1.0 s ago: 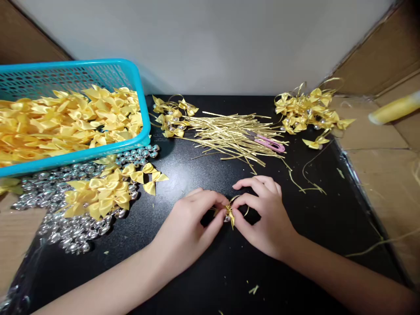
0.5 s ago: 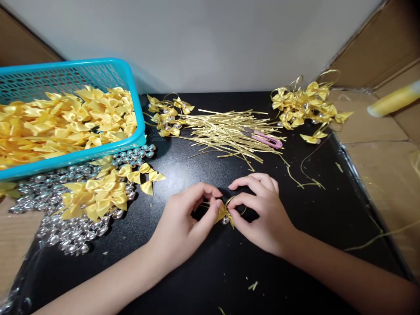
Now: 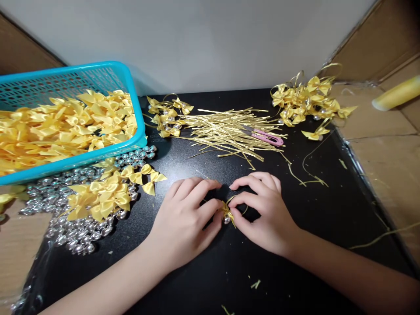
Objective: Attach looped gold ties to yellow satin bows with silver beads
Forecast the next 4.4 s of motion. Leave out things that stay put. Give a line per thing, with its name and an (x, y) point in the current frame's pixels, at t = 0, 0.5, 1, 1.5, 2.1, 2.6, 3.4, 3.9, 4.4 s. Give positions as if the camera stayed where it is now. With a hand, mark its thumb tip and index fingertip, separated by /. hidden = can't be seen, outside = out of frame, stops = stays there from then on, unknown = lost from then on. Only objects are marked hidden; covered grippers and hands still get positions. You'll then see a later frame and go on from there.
yellow satin bow with silver bead and gold loop: (226, 213) (226, 209) (227, 206) (227, 208) (229, 209) (229, 211) (228, 213) (233, 216) (234, 218)
thin yellow thread: (208, 192) (210, 182) (208, 181) (208, 180) (208, 179) (202, 190) hidden hidden hidden
left hand: (221, 210)/(221, 210) (224, 214)/(221, 219) (225, 212)/(222, 216) (228, 215)/(225, 219) (227, 217)/(227, 223) (228, 221)/(218, 242) (223, 217)/(206, 237) (220, 206)/(204, 229) (232, 215)/(222, 238)
right hand: (235, 205)/(231, 210) (235, 209)/(229, 210) (231, 207)/(228, 210) (232, 208)/(234, 216) (234, 217)/(230, 221) (241, 226)/(229, 216) (244, 227)/(228, 214) (252, 213)/(247, 220) (239, 212)/(238, 214)

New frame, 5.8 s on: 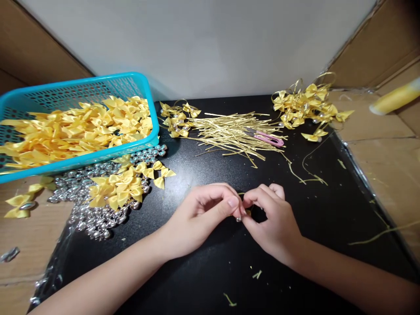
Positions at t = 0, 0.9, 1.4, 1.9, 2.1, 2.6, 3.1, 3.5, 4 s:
pink thread snips: (266, 138) (266, 138) (268, 137) (268, 172) (258, 206) stops
left hand: (243, 200)/(241, 223) (238, 200)/(230, 220) (226, 210)/(221, 204) (220, 208)/(226, 208) (227, 207)/(228, 213) (228, 201)/(225, 208) stops
right hand: (242, 202)/(245, 211) (241, 205)/(243, 208) (260, 137)/(266, 138) (267, 171)/(264, 172) (258, 210)/(266, 209) (260, 204)/(271, 207) (255, 203)/(266, 209) stops

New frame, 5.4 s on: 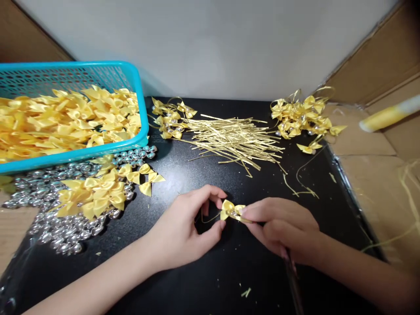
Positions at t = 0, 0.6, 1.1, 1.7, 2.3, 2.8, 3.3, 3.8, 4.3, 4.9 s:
yellow satin bow with silver bead and gold loop: (232, 211) (232, 214) (233, 220) (236, 211) (237, 205) (237, 206) (233, 205) (234, 211) stops
pink thread snips: (291, 271) (293, 239) (278, 213) (279, 210) (281, 202) (281, 205) (278, 218) (280, 226) (272, 230) (273, 226)
thin yellow thread: (207, 220) (217, 243) (217, 243) hidden hidden (216, 240) (224, 232) hidden hidden hidden
left hand: (222, 219)/(227, 202) (227, 214)/(233, 204) (223, 217)/(232, 219) (230, 216)/(231, 218) (230, 213)/(226, 225) (228, 221)/(232, 233) (224, 210)/(228, 220) (225, 220)/(226, 221) (228, 216)/(227, 224) (223, 215)/(225, 218)
right hand: (251, 224)/(266, 246) (240, 216)/(270, 234) (243, 211)/(267, 223) (243, 206)/(263, 215) (248, 201)/(266, 210) (249, 203)/(263, 211) (244, 209)/(257, 220) (247, 211)/(265, 229) (242, 212)/(258, 230) (247, 213)/(262, 231)

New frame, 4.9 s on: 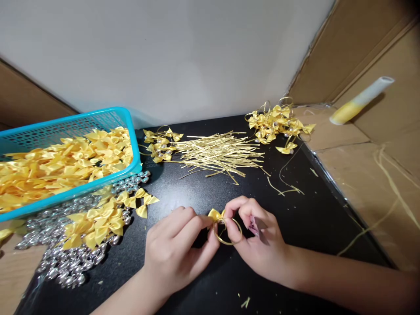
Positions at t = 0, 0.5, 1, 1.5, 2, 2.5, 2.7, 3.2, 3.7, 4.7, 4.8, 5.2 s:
yellow satin bow with silver bead and gold loop: (219, 219) (221, 218) (214, 222) (213, 225) (214, 226) (214, 228) (214, 228) (215, 228) (217, 226) (209, 222) stops
pink thread snips: (255, 227) (259, 221) (238, 214) (238, 213) (238, 213) (238, 213) (238, 213) (238, 214) (242, 212) (236, 208) stops
left hand: (211, 225)/(212, 227) (215, 218)/(218, 216) (211, 224)/(210, 208) (209, 228)/(206, 216) (210, 227)/(207, 220) (211, 230)/(207, 223) (211, 230)/(206, 225) (212, 230)/(205, 226) (211, 229)/(205, 225) (207, 225)/(197, 226) stops
right hand: (232, 219)/(244, 233) (221, 234)/(246, 223) (231, 226)/(246, 208) (231, 225)/(244, 208) (230, 224)/(245, 208) (231, 226)/(245, 210) (230, 227)/(244, 211) (231, 226)/(245, 212) (236, 223)/(247, 208) (234, 214)/(238, 204) (233, 215)/(236, 204) (233, 215)/(238, 207)

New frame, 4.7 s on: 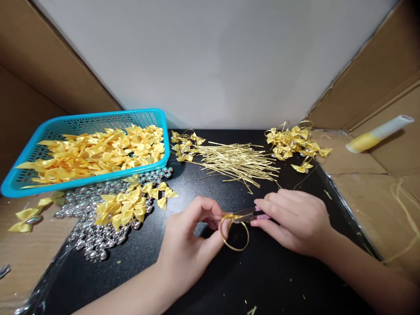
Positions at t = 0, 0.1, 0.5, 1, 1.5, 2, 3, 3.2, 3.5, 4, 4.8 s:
yellow satin bow with silver bead and gold loop: (232, 220) (232, 221) (232, 220) (233, 220) (233, 219) (227, 205) (217, 205) (219, 209) (220, 209) (234, 250) hidden
pink thread snips: (253, 214) (253, 215) (253, 216) (254, 216) (253, 216) (258, 185) (272, 211) (272, 211) (272, 211) (258, 182) hidden
thin yellow thread: hidden hidden hidden hidden hidden (211, 252) (226, 202) (227, 202) (222, 206) (249, 255) hidden
left hand: (228, 224)/(222, 222) (228, 224)/(222, 222) (228, 224)/(222, 222) (229, 222)/(221, 222) (230, 222)/(221, 220) (218, 207)/(210, 208) (212, 205)/(199, 201) (215, 209)/(205, 205) (215, 211)/(206, 209) (229, 252)/(205, 249) unknown
right hand: (253, 218)/(256, 210) (252, 219)/(255, 210) (252, 219)/(256, 213) (251, 219)/(255, 213) (251, 219)/(256, 214) (257, 187)/(255, 182) (234, 226)/(249, 242) (236, 220)/(254, 237) (223, 236)/(243, 252) (255, 181)/(257, 181) unknown

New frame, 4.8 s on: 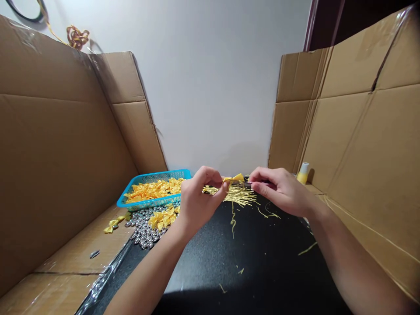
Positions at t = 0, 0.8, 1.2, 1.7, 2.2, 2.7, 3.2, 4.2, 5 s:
yellow satin bow with silver bead and gold loop: (233, 179) (232, 179) (226, 175) (227, 178) (234, 190) (236, 197) (244, 192) (237, 178) (239, 176)
pink thread snips: (257, 185) (257, 183) (248, 190) (236, 206) (242, 211) stops
thin yellow thread: (233, 220) (230, 219) (241, 250) stops
left hand: (226, 182)/(219, 184) (225, 182)/(218, 184) (224, 181)/(213, 176) (227, 180)/(219, 176) (238, 192)/(231, 186) (230, 190)/(229, 205) (239, 186)/(240, 202) (234, 188)/(236, 184) (241, 183)/(241, 191)
right hand: (252, 186)/(253, 190) (246, 181)/(251, 187) (240, 192)/(245, 195) (235, 209)/(236, 209) (240, 183)/(244, 197) (241, 190)/(249, 208) (250, 183)/(250, 196) (232, 184)/(231, 177) (240, 176)/(236, 179)

